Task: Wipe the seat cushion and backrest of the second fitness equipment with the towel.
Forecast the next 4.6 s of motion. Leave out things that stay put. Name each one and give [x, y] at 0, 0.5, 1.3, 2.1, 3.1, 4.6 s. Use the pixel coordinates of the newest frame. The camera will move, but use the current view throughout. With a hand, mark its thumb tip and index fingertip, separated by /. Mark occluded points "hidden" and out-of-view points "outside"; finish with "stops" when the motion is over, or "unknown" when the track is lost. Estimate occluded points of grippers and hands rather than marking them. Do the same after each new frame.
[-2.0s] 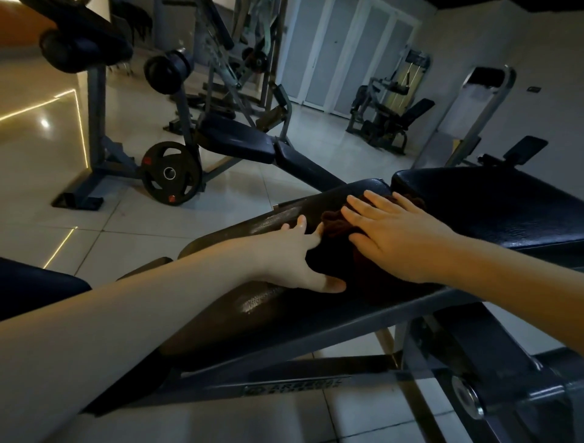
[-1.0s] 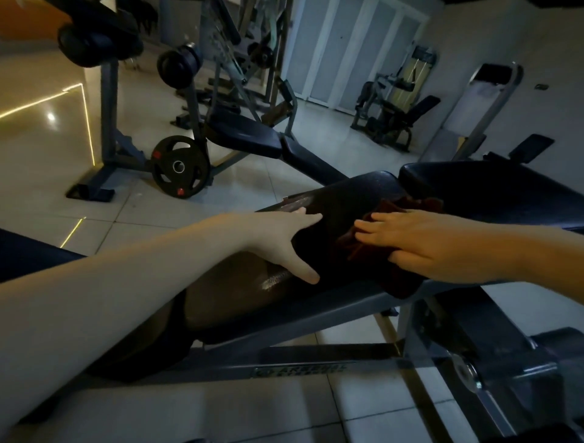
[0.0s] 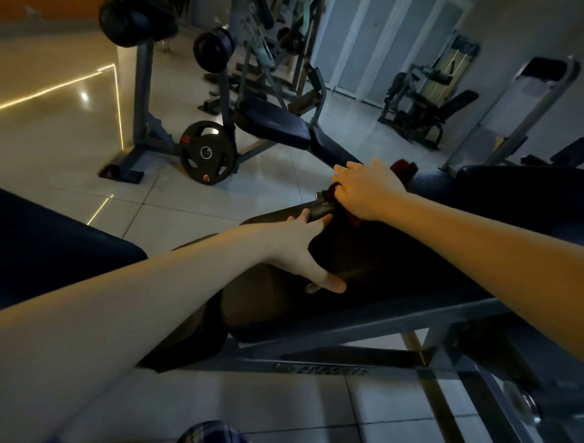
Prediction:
dark red towel: [370, 190] [369, 200] [400, 166] [295, 236] [356, 199] [341, 190]
left hand: [343, 288]/[332, 214] [284, 324]/[290, 233] [282, 321]/[290, 230] [287, 323]/[289, 239] [289, 319]/[280, 242] [288, 335]/[261, 247]
right hand: [334, 187]/[338, 194] [373, 205]/[386, 190] [416, 128]/[417, 136] [278, 259]/[273, 224] [335, 223]/[346, 189] [343, 206]/[333, 195]

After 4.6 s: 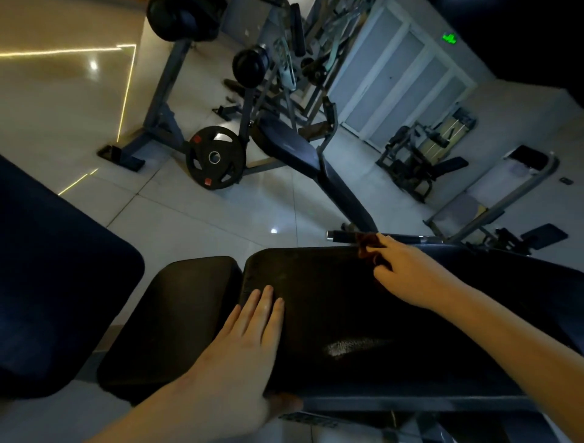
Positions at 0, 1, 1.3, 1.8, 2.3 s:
dark red towel: [370, 247] [367, 250] [352, 244] [260, 260] [346, 288]
left hand: [307, 405]/[287, 294] [307, 397]/[286, 293] [305, 389]/[285, 297] [299, 374]/[285, 293] [351, 292]/[347, 242]
right hand: [370, 264]/[359, 248] [366, 264]/[356, 264] [343, 260]/[338, 258] [263, 271]/[260, 279] [331, 236]/[305, 252]

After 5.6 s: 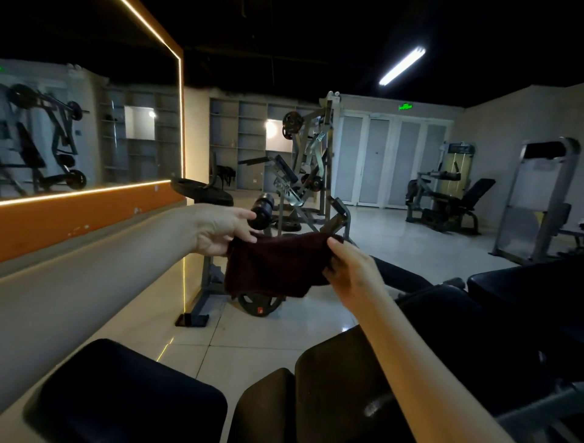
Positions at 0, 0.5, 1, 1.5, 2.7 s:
dark red towel: [276, 263] [311, 254] [306, 233] [325, 244] [444, 382]
right hand: [325, 245]/[319, 242] [318, 202]/[313, 195] [336, 188]/[332, 187] [370, 208]/[361, 208] [459, 323]/[477, 329]

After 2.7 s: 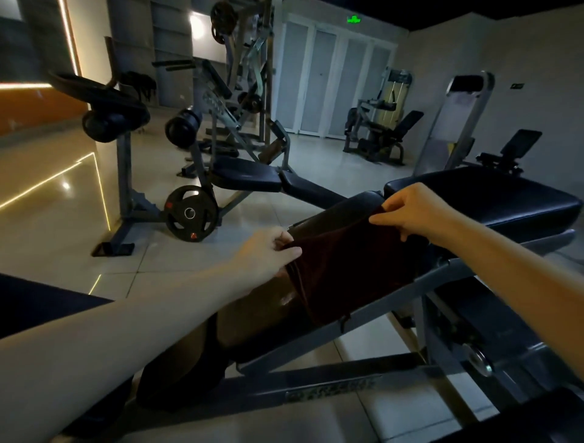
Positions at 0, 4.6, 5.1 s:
dark red towel: [351, 269] [328, 282] [285, 297]
right hand: [370, 219]/[385, 224] [342, 296]/[307, 277] [266, 325]/[242, 296]

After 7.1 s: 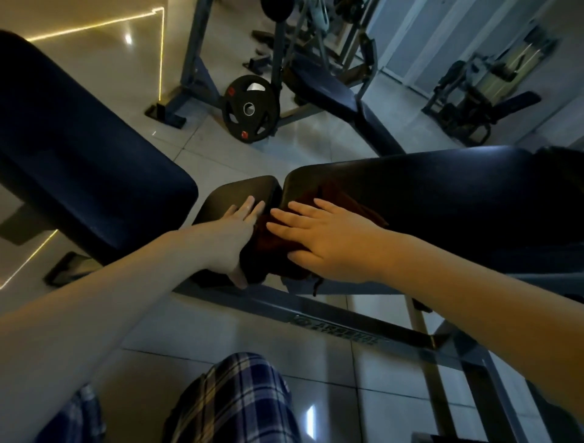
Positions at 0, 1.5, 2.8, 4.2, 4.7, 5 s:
dark red towel: [306, 233] [406, 229] [309, 183] [352, 175] [385, 201] [363, 181]
left hand: [249, 288]/[264, 198] [262, 272]/[269, 199] [272, 269]/[287, 197] [342, 271]/[339, 187] [336, 272]/[340, 188] [340, 275]/[344, 186]
right hand: [282, 249]/[260, 217] [400, 245]/[368, 210] [301, 185]/[287, 167] [354, 175]/[341, 155] [382, 206]/[361, 179] [357, 179]/[347, 159]

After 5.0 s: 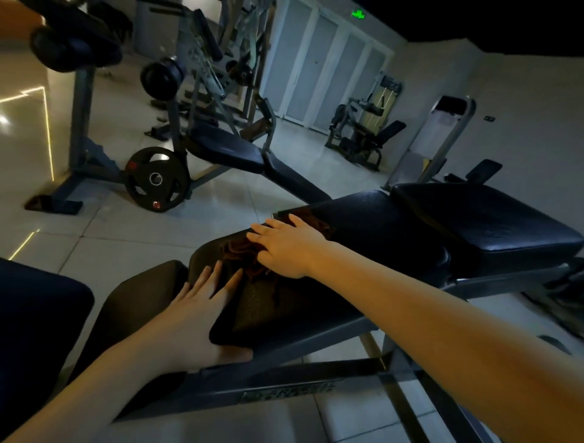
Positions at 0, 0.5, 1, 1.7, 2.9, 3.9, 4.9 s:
dark red towel: [265, 248] [270, 278] [260, 205] [377, 256] [396, 295] [349, 306] [336, 312]
left hand: [255, 360]/[243, 262] [262, 310]/[253, 254] [249, 130]/[257, 130] [414, 188]/[414, 201] [307, 315]/[416, 248] [286, 312]/[398, 250] [293, 324]/[396, 257]
right hand: [257, 250]/[246, 230] [272, 247]/[265, 268] [290, 160]/[254, 175] [439, 256]/[415, 243] [365, 292]/[422, 287] [312, 299]/[373, 291] [309, 316]/[353, 299]

